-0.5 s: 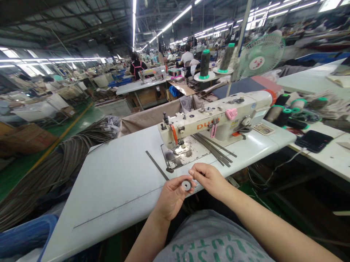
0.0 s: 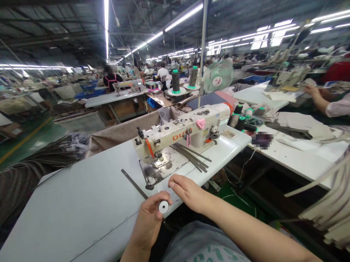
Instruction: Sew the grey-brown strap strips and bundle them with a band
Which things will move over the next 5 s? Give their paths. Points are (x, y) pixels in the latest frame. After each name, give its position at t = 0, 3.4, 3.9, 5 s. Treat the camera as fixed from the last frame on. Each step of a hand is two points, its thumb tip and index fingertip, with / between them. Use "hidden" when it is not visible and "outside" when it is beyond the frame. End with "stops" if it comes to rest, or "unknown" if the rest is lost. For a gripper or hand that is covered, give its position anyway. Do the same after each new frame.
round silver bobbin: (164, 207) (138, 205) (153, 223) (156, 193)
small metal bobbin: hidden hidden (206, 136) (179, 113)
left hand: (161, 213)/(167, 200) (134, 208)/(143, 199) (151, 224)/(162, 217) (153, 194)/(160, 187)

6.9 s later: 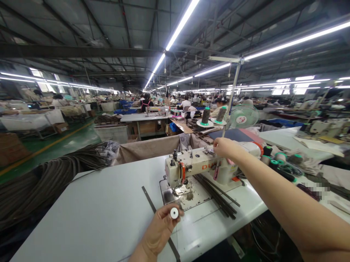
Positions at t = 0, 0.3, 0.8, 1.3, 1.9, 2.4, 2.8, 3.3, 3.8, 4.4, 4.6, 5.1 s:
round silver bobbin: (174, 213) (179, 210) (182, 217) (182, 219) (182, 221) (183, 224) (182, 223) (183, 258) outside outside outside (185, 258)
pink thread snips: (217, 172) (217, 172) (217, 172) (217, 172) (217, 172) (217, 172) (217, 172) (217, 172) (219, 179) (219, 158) (213, 155) (213, 155)
left hand: (172, 215)/(177, 206) (176, 211)/(182, 206) (182, 215)/(187, 211) (181, 218)/(185, 212) (181, 220)/(186, 215) (181, 226)/(185, 217) (181, 219)/(185, 214) (177, 261)/(189, 257) (178, 261)/(189, 257) (179, 261)/(190, 258) (179, 260)/(190, 258) (180, 255)/(190, 254)
right hand: (215, 147)/(214, 147) (217, 148)/(217, 149) (212, 146)/(209, 146) (214, 149)/(213, 149) (214, 149)/(213, 150) (213, 145)/(211, 145) (209, 147)/(207, 148) (230, 160)/(228, 158) (220, 177)/(216, 181) (222, 162)/(222, 164) (217, 159)/(219, 162) (218, 158)/(220, 162)

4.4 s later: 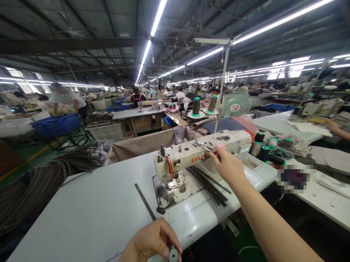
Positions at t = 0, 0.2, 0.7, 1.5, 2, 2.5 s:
round silver bobbin: (173, 255) (174, 254) (174, 249) (161, 203) (158, 206) (173, 247)
pink thread snips: (209, 149) (204, 147) (203, 146) (181, 228) (184, 227) (195, 255)
left hand: (167, 254)/(180, 248) (167, 253)/(180, 248) (168, 248)/(180, 244) (159, 205)/(164, 197) (156, 208)/(162, 200) (171, 252)/(176, 237)
right hand: (211, 153)/(213, 155) (207, 150)/(209, 153) (207, 149)/(210, 153) (181, 229)/(187, 238) (180, 229)/(192, 235) (183, 254)/(174, 240)

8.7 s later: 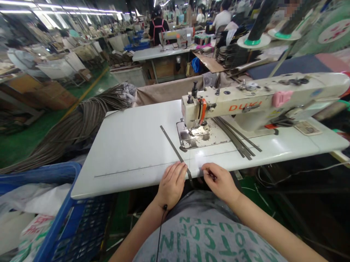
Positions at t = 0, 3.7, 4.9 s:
grey-brown strap strip: (180, 158) (180, 158) (163, 161)
left hand: (182, 178)/(187, 166) (188, 171)/(193, 165) (161, 158)/(164, 152)

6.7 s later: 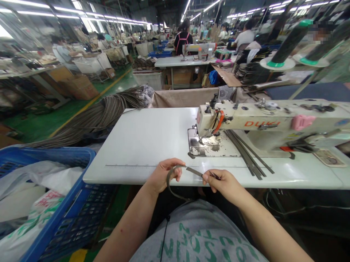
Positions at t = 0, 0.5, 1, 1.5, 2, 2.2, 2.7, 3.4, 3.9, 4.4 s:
grey-brown strap strip: (175, 168) (180, 152) (187, 148) (192, 143) (195, 143) (195, 142) (195, 143) (196, 143) (195, 142) (193, 139)
left hand: (181, 170)/(184, 165) (189, 149)/(189, 153) (195, 145)/(193, 149) (195, 139)/(195, 140) (194, 136)/(195, 136) (194, 136)/(195, 136) (195, 134)/(195, 136) (195, 134)/(195, 136) (195, 134)/(195, 136) (192, 132)/(194, 131)
right hand: (201, 174)/(204, 184) (205, 177)/(201, 169) (204, 178)/(200, 175) (206, 166)/(199, 159) (208, 162)/(200, 153) (208, 162)/(201, 153) (209, 162)/(201, 152) (210, 163)/(201, 152) (206, 164)/(201, 153) (205, 164)/(201, 153)

